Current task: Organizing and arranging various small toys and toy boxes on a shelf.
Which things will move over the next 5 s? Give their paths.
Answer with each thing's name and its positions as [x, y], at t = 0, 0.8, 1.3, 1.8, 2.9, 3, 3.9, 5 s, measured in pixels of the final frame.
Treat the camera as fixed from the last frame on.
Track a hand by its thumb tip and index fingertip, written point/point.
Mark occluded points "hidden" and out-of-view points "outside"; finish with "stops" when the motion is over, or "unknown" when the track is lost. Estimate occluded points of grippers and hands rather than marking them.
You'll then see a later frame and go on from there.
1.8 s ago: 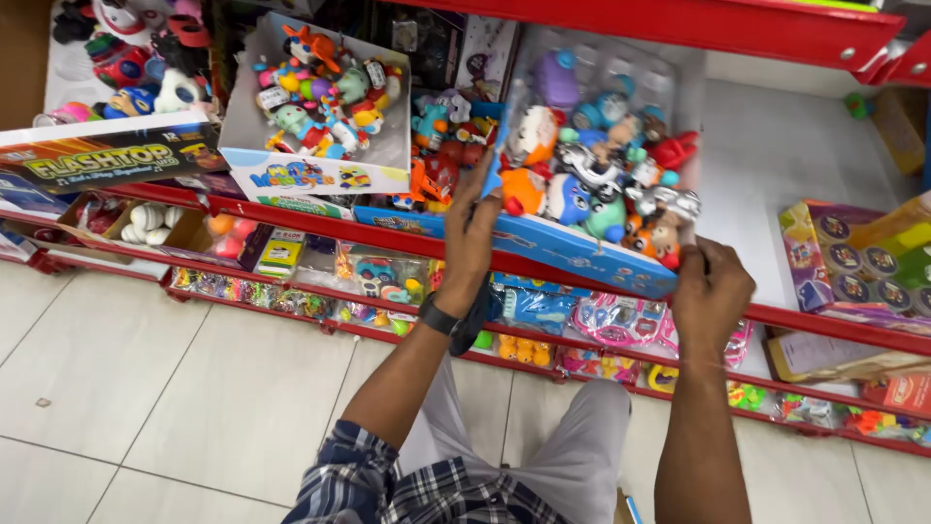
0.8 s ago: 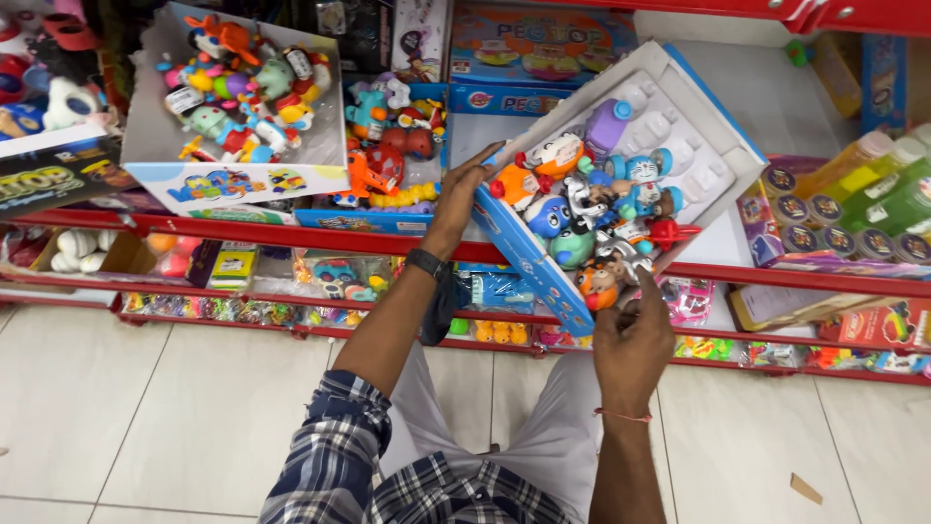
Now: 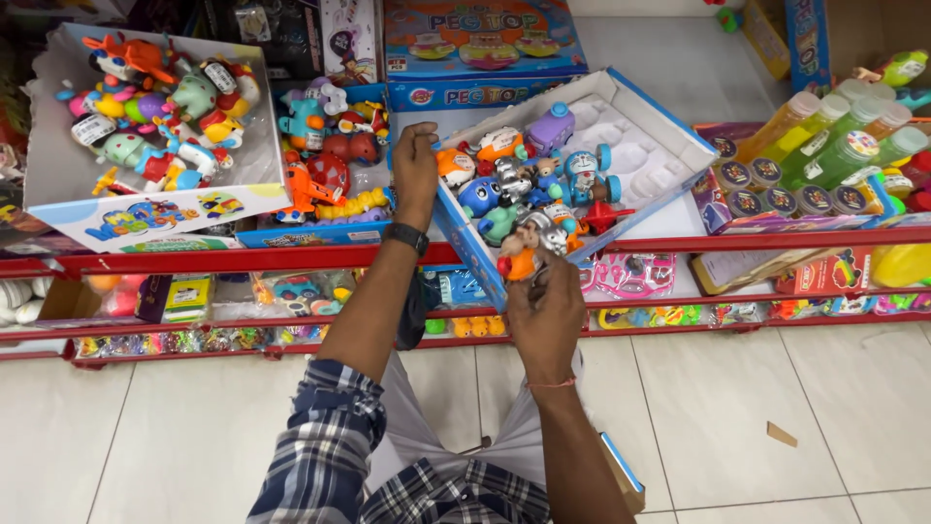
blue toy display box: [570, 182] [551, 175] [541, 172] [539, 167] [526, 171] stops
figure on silver scooter: [541, 233] [541, 233] [541, 233] [541, 233] [435, 200] [429, 199] [420, 135] [405, 145]
figure on silver scooter: [521, 175] [521, 175] [521, 175] [521, 175] [463, 152] [462, 151] [573, 110] [556, 158]
purple toy train: [550, 130] [550, 130] [550, 130] [550, 130] [550, 130] [550, 130] [550, 130] [527, 131]
left hand: [421, 134]/[435, 128] [510, 278]/[507, 251] [445, 245]/[439, 235] [434, 241]/[432, 235] [453, 211]/[438, 182] [451, 204]/[435, 177] [430, 153]/[416, 126] [433, 161]/[416, 134]
right hand: [519, 283]/[536, 247] [572, 251]/[601, 206] [523, 237]/[545, 207] [527, 231]/[538, 202] [500, 165]/[501, 135] [493, 161]/[489, 137] [608, 140]/[605, 131] [534, 147]/[528, 113]

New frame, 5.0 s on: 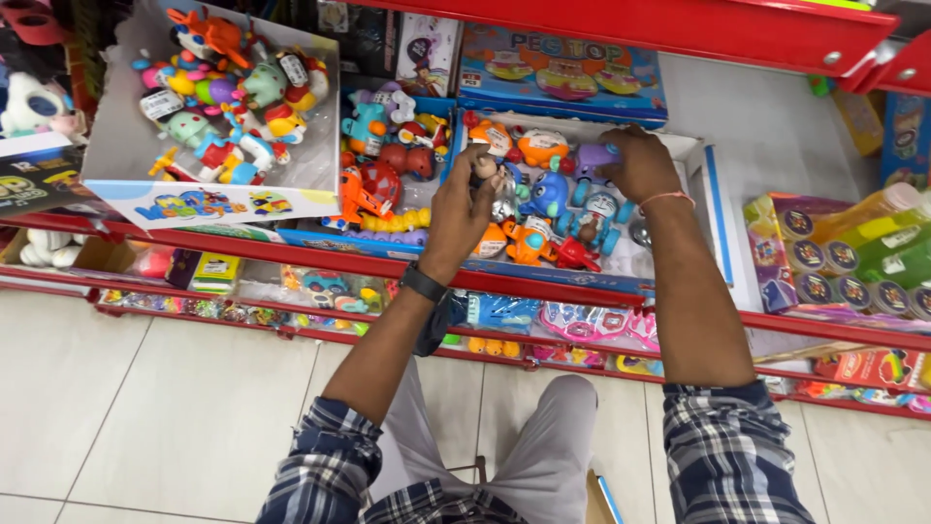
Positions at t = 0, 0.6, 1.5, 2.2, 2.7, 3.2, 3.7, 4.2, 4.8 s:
figure on silver scooter: [495, 182] [477, 172] [481, 176] [482, 178] [492, 188] [499, 189] [575, 225] [672, 218] [635, 246]
blue Doraemon wheeled toy: [599, 213] [596, 208] [597, 175] [607, 173] stops
red figure toy: [577, 250] [577, 250] [577, 250] [590, 238] [574, 233] [582, 230] hidden hidden hidden
left hand: [496, 177]/[486, 147] [478, 164]/[465, 138] [491, 173]/[478, 147] [494, 177]/[481, 148] [506, 184]/[494, 155] [508, 186]/[496, 157] [576, 225]/[584, 194] [639, 216]/[677, 181] [593, 247]/[607, 223]
right hand: [599, 176]/[600, 140] [595, 212]/[604, 182] [619, 174]/[613, 146] [601, 231]/[597, 219] [582, 230]/[569, 214] [603, 234]/[575, 201] [578, 233]/[589, 174] [643, 227]/[674, 201] [622, 251]/[643, 234]

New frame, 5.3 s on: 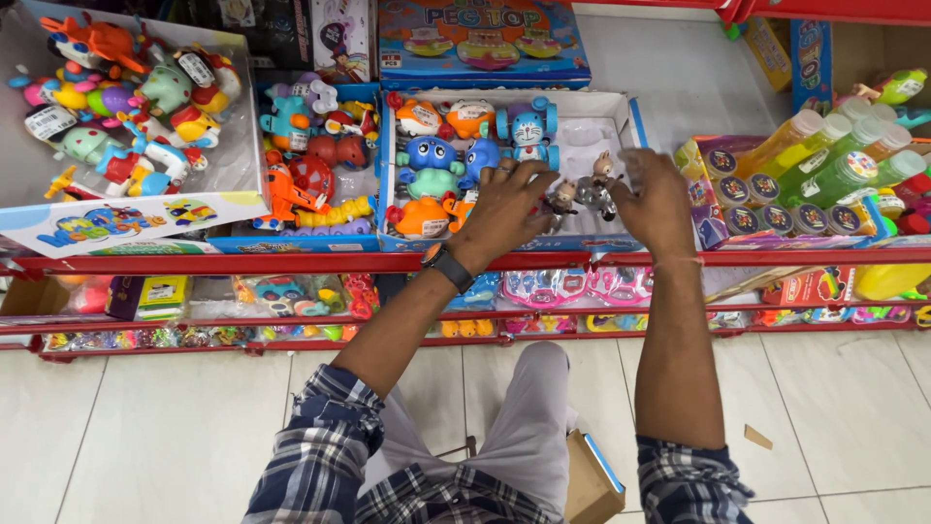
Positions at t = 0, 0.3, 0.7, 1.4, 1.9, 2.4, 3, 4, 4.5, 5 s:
white toy display box: [128, 125] [128, 125] [128, 125] [128, 125] [128, 125] [128, 125] [128, 125] [136, 142] [150, 135] [303, 142]
figure on silver scooter: [601, 183] [603, 189] [585, 201] stops
left hand: [547, 220]/[553, 177] [569, 211]/[574, 165] [559, 202]/[566, 183] [543, 199]/[555, 184] [513, 188]/[514, 171] [469, 239]/[463, 235] [158, 265]/[88, 276] [183, 189]/[153, 212] [171, 215]/[152, 217] [250, 246]/[238, 230]
right hand: [614, 183]/[624, 154] [598, 187]/[599, 159] [575, 209]/[577, 180] [595, 205]/[577, 172] [608, 187]/[600, 165] [504, 224]/[495, 221] [347, 271]/[340, 258] [385, 298]/[379, 289] [401, 305]/[397, 294] [459, 270]/[464, 244]

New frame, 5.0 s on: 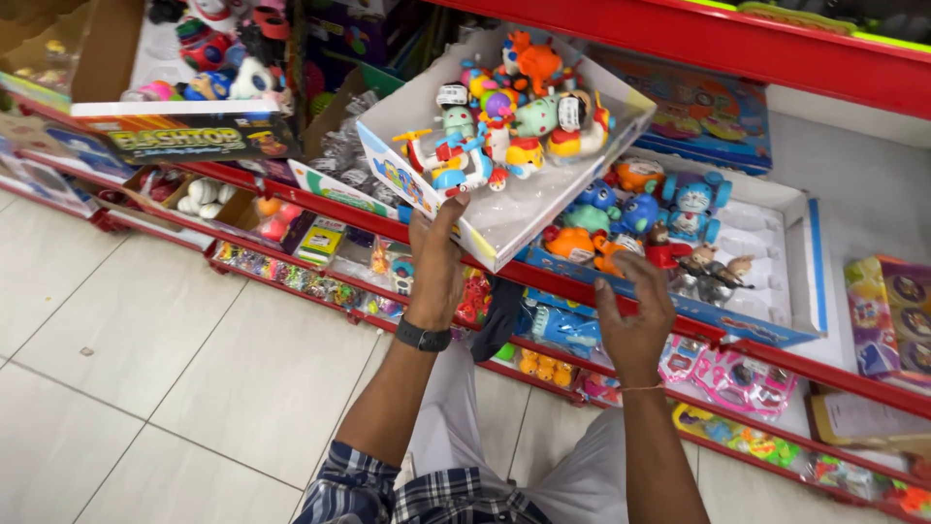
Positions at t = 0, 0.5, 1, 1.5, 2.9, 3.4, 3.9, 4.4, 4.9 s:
white toy display box: [506, 143] [604, 191] [594, 182] [603, 186] [564, 350] [553, 422] [544, 428] [546, 420] [544, 420]
left hand: [459, 197]/[444, 187] [512, 205]/[516, 188] [488, 193]/[495, 196] [518, 215]/[492, 185] [447, 375]/[443, 321] [458, 431]/[454, 371] [462, 433]/[468, 382] [465, 412]/[464, 374] [461, 407]/[465, 375]
right hand: [599, 281]/[614, 259] [658, 282]/[718, 246] [648, 285]/[689, 250] [645, 277]/[686, 243] [679, 447]/[698, 405] [629, 506]/[654, 478] [613, 507]/[631, 484] [615, 490]/[630, 468] [621, 469]/[640, 453]

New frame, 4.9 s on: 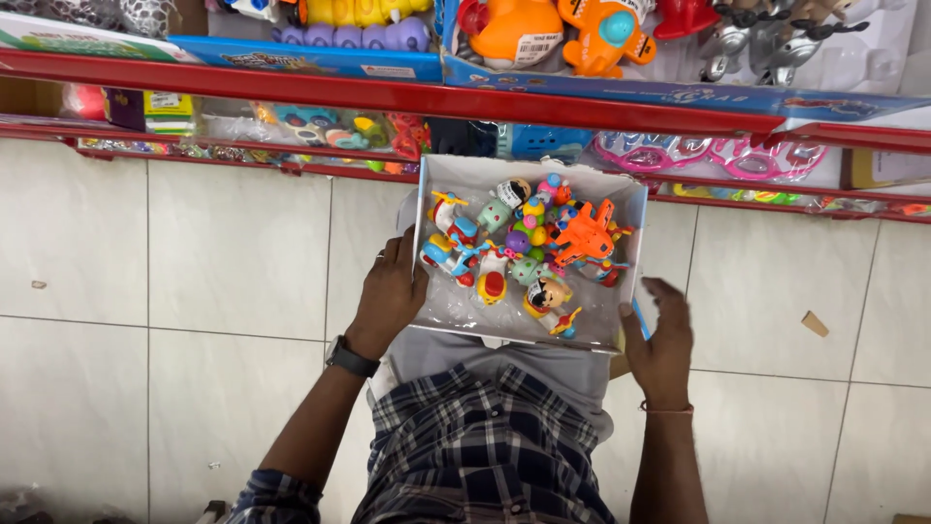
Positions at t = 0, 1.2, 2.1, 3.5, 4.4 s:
orange toy airplane: [586, 234] [608, 245] [895, 15] [860, 50] [860, 50]
multicolored bead caterpillar toy: [527, 227] [527, 227] [527, 227] [556, 235] [864, 42]
left hand: [418, 267]/[412, 225] [563, 273]/[574, 215] [548, 242]/[551, 208] [544, 236]/[532, 185] [542, 226]/[541, 181]
right hand: [625, 306]/[650, 281] [606, 267]/[634, 217] [880, 49]/[930, 23] [557, 258]/[568, 230] [846, 74]/[890, 38]

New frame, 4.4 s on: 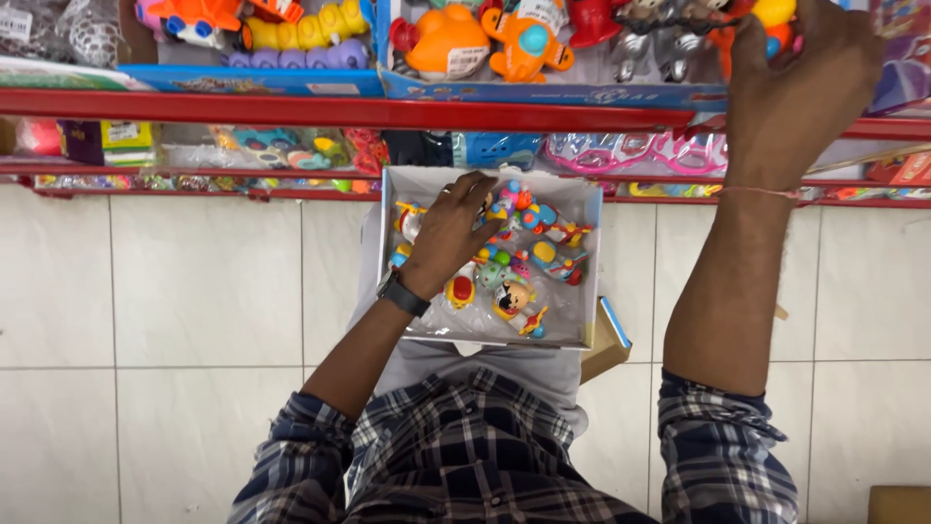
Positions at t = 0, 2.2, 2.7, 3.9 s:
multicolored bead caterpillar toy: [768, 20] [692, 33] stops
left hand: [499, 223]/[492, 180] [506, 234]/[507, 207] [511, 220]/[516, 195] [502, 274]/[507, 239]
right hand: [753, 52]/[785, 16] outside [601, 166]/[604, 143] unknown

